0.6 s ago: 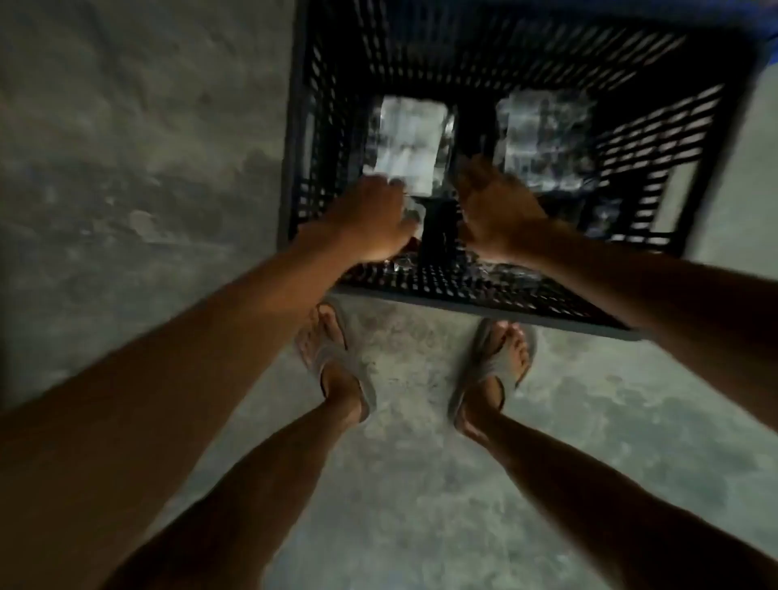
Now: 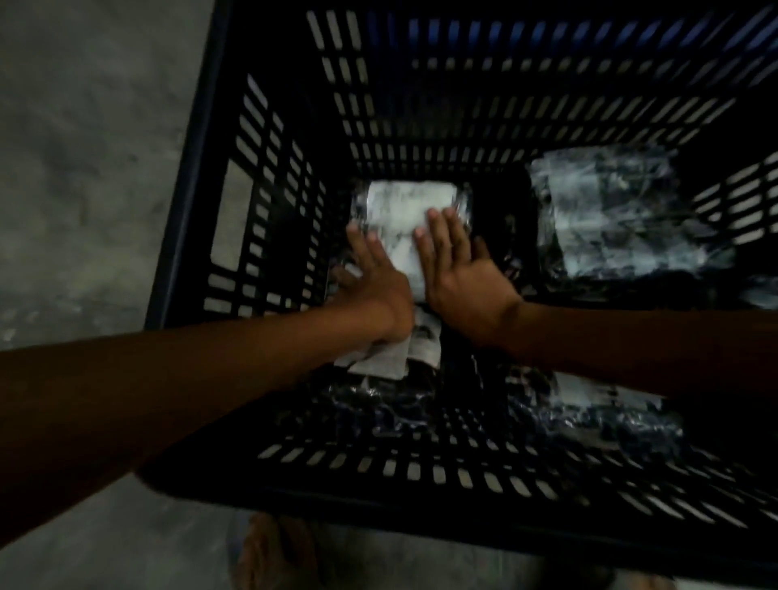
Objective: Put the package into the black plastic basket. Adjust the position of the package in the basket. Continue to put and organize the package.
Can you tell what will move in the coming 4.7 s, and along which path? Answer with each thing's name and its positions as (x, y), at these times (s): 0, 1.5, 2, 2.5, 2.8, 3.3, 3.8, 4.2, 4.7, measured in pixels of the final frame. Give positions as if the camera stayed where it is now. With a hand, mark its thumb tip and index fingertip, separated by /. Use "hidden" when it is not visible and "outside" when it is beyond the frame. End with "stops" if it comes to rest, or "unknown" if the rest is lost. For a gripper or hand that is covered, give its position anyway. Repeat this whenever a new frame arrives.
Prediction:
black wrapped package with white label: (411, 231) (402, 234) (398, 313) (398, 313) (398, 313) (398, 313) (398, 313) (398, 313) hidden
black wrapped package with white label: (383, 371) (383, 371) (383, 371) (368, 376) (423, 330) (405, 213) (399, 222) (395, 290) (395, 290)
black wrapped package with scribbled label: (620, 219) (620, 219) (620, 219) (620, 219) (620, 219) (620, 219) (620, 219) (600, 235) (597, 203)
left hand: (384, 302)/(363, 230) (368, 202)/(353, 195) (299, 327)/(324, 295) (302, 403)/(312, 360) (350, 163)/(370, 207) (376, 192)/(359, 180) (378, 201)/(362, 182) (508, 202)/(489, 146) (598, 278)/(581, 194)
right hand: (448, 271)/(441, 245) (413, 212)/(445, 200) (454, 346)/(389, 257) (425, 390)/(384, 332) (545, 237)/(500, 193) (468, 128)/(454, 161) (422, 194)/(442, 183) (590, 207)/(577, 154) (681, 258)/(671, 224)

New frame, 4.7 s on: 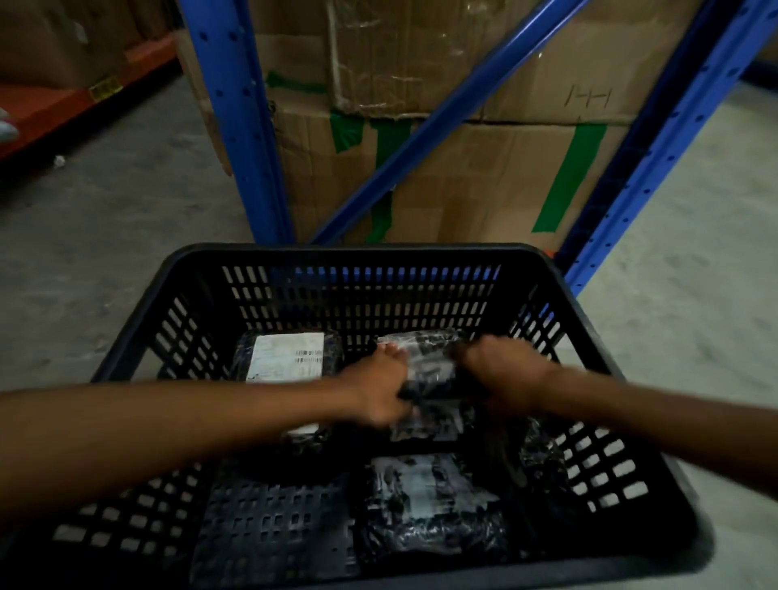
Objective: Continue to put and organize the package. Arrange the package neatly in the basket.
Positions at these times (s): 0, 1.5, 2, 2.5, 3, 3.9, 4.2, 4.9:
black wrapped package with scribbled label: (422, 361) (269, 365) stops
black wrapped package with white label: (428, 422) (414, 394) (423, 380) (438, 342) (422, 379) (426, 426) stops
black wrapped package with white label: (430, 505) (430, 505) (430, 505) (430, 505) (430, 505) (410, 505) (405, 501) (432, 348)
left hand: (423, 409)/(408, 356) (391, 443)/(394, 374) (392, 406)/(390, 366) (395, 279)/(381, 312) (401, 365)/(377, 355) (367, 565)/(379, 489) (366, 541)/(378, 517) (402, 297)/(393, 321)
right hand: (465, 388)/(458, 368) (455, 415)/(443, 361) (438, 398)/(445, 362) (472, 283)/(458, 294) (423, 361)/(433, 362) (456, 545)/(455, 495) (442, 531)/(454, 500) (441, 334)/(438, 332)

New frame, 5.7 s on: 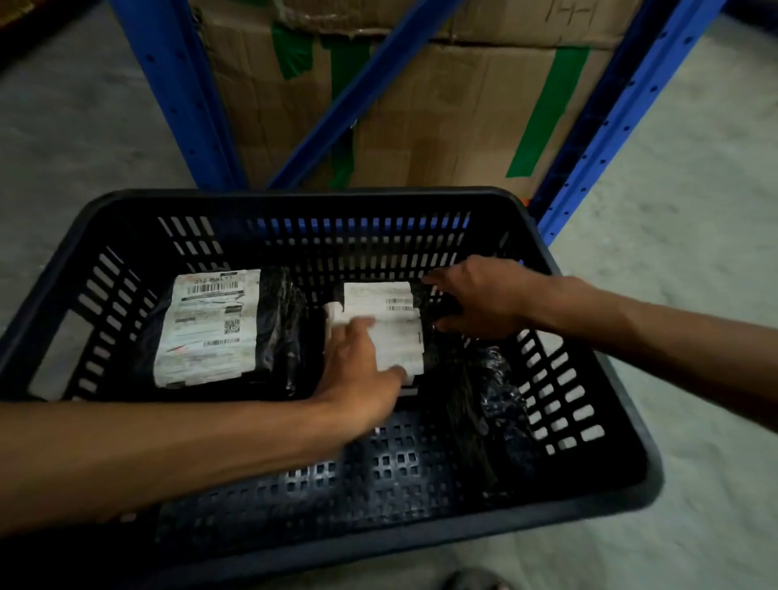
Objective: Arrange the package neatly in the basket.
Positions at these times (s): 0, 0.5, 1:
black plastic-wrapped package: (489, 414) (485, 398) (478, 374)

